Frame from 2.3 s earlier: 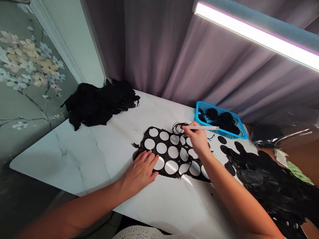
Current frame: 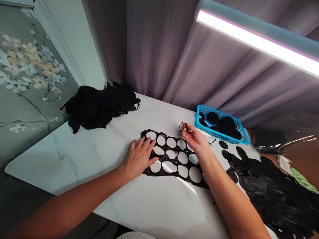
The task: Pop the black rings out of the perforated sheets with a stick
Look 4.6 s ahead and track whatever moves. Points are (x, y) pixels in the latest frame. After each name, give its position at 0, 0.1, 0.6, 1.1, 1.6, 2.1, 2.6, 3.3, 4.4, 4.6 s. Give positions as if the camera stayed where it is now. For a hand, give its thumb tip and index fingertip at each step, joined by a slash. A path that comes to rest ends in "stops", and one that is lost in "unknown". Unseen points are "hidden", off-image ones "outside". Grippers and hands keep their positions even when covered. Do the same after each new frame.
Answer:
white stick: hidden hidden (191, 135) (174, 137) (185, 133) (183, 140) (178, 147) (190, 131) (164, 152) (165, 147)
bunch of thin black rings: (182, 127) (180, 130) (178, 136) (172, 140) (163, 140) (164, 146) (161, 153) (172, 132) (158, 136) (184, 114)
left hand: (156, 155)/(156, 142) (155, 152)/(153, 141) (153, 152)/(153, 142) (152, 152)/(155, 145) (158, 146)/(157, 142) (160, 149)/(158, 149) (160, 149)/(159, 150) (155, 155)/(159, 149) (155, 162)/(159, 154) (155, 163)/(160, 153)
right hand: (184, 125)/(187, 124) (185, 125)/(188, 124) (177, 139)/(182, 140) (178, 144)/(176, 144) (171, 140)/(176, 141) (170, 146)/(175, 146) (167, 153)/(170, 152) (173, 132)/(178, 134) (160, 143)/(159, 145) (177, 121)/(175, 121)

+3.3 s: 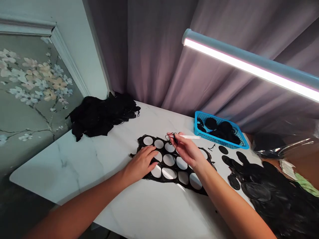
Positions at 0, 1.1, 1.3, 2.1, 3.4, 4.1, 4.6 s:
white stick: (188, 137) (164, 158) (166, 153) (172, 128) (166, 143) (159, 139) (158, 141)
bunch of thin black rings: (171, 138) (159, 142) (183, 121) (158, 137) (151, 148) (151, 140) (150, 141)
left hand: (156, 161)/(159, 155) (156, 169)/(160, 160) (156, 169)/(161, 159) (151, 148)/(151, 140) (151, 148)/(153, 138) (152, 165)/(154, 155) (152, 165)/(154, 156)
right hand: (172, 137)/(177, 140) (160, 149)/(160, 151) (177, 127)/(174, 127) (160, 134)/(165, 136) (156, 149)/(159, 148) (148, 145)/(152, 147) (148, 145)/(151, 148)

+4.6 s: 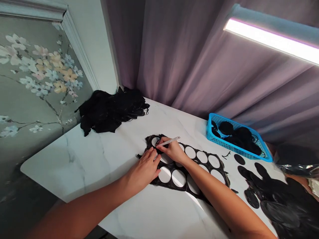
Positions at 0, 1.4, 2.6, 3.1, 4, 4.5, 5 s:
white stick: (168, 142) (169, 141) (170, 143) (169, 149) (174, 141) (178, 137) (191, 140)
bunch of thin black rings: (159, 141) (159, 141) (159, 141) (164, 136) (158, 143) (164, 141) (177, 141)
left hand: (159, 168)/(162, 157) (157, 166)/(160, 157) (158, 167)/(160, 158) (158, 168)/(160, 159) (151, 181)/(155, 170) (143, 170)/(144, 173) (157, 143)/(156, 145)
right hand: (157, 146)/(160, 149) (158, 146)/(160, 147) (157, 146)/(161, 149) (165, 140)/(167, 145) (160, 145)/(165, 147) (165, 137)/(169, 141) (180, 138)/(183, 141)

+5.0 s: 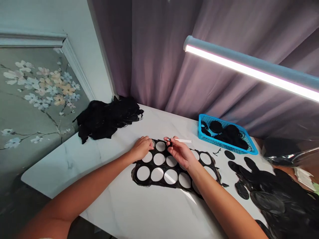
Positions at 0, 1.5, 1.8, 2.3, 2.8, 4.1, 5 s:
white stick: (180, 141) (165, 150) (159, 157) (160, 158) (164, 150) (159, 180) (221, 153)
black perforated sheet: (175, 167) (181, 167) (182, 167) (183, 167) (181, 167) (183, 175) (175, 162)
bunch of thin black rings: (168, 142) (157, 150) (150, 156) (150, 156) (161, 140) (143, 177) (191, 159)
left hand: (152, 146)/(151, 148) (148, 179)/(152, 170) (147, 183)/(151, 173) (146, 184)/(151, 174) (146, 183)/(151, 174) (139, 198)/(144, 188) (181, 179)/(177, 145)
right hand: (171, 140)/(174, 142) (152, 156)/(158, 158) (148, 163)/(152, 166) (148, 163)/(152, 167) (161, 147)/(162, 150) (145, 183)/(150, 187) (200, 158)/(206, 161)

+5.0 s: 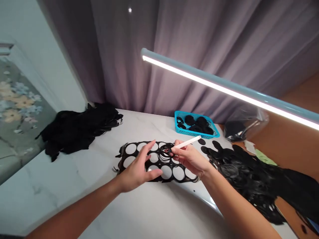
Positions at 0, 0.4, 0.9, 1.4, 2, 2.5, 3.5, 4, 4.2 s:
white stick: (187, 143) (211, 137) (210, 136) (206, 138) (205, 138) (202, 149) (209, 154) (216, 158) (216, 155)
bunch of thin black rings: (166, 153) (193, 145) (189, 141) (187, 139) (185, 139) (184, 145) (188, 147) (191, 144) (192, 144)
left hand: (159, 172)/(154, 144) (194, 147)/(194, 130) (189, 136)/(189, 131) (190, 138)/(187, 129) (182, 133)/(182, 131) (177, 131)/(189, 141) (187, 132)/(197, 132) (195, 140)/(193, 131) (196, 141)/(194, 131)
right hand: (171, 150)/(178, 152) (199, 142)/(203, 145) (199, 137)/(202, 141) (198, 140)/(201, 144) (195, 139)/(197, 141) (190, 149)/(192, 153) (192, 145)/(203, 147) (195, 144)/(207, 148) (198, 141)/(208, 146)

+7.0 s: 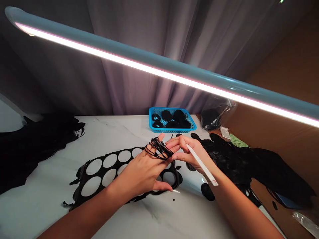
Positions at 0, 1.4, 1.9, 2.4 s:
white stick: (201, 163) (191, 166) (177, 165) (173, 124)
bunch of thin black rings: (159, 149) (158, 145) (156, 144) (159, 127)
left hand: (174, 192)/(178, 156) (128, 125)/(154, 126) (133, 130)/(149, 129) (132, 164)/(145, 162)
right hand: (171, 157)/(188, 152) (163, 164)/(178, 155) (154, 156)/(170, 157) (161, 125)/(171, 122)

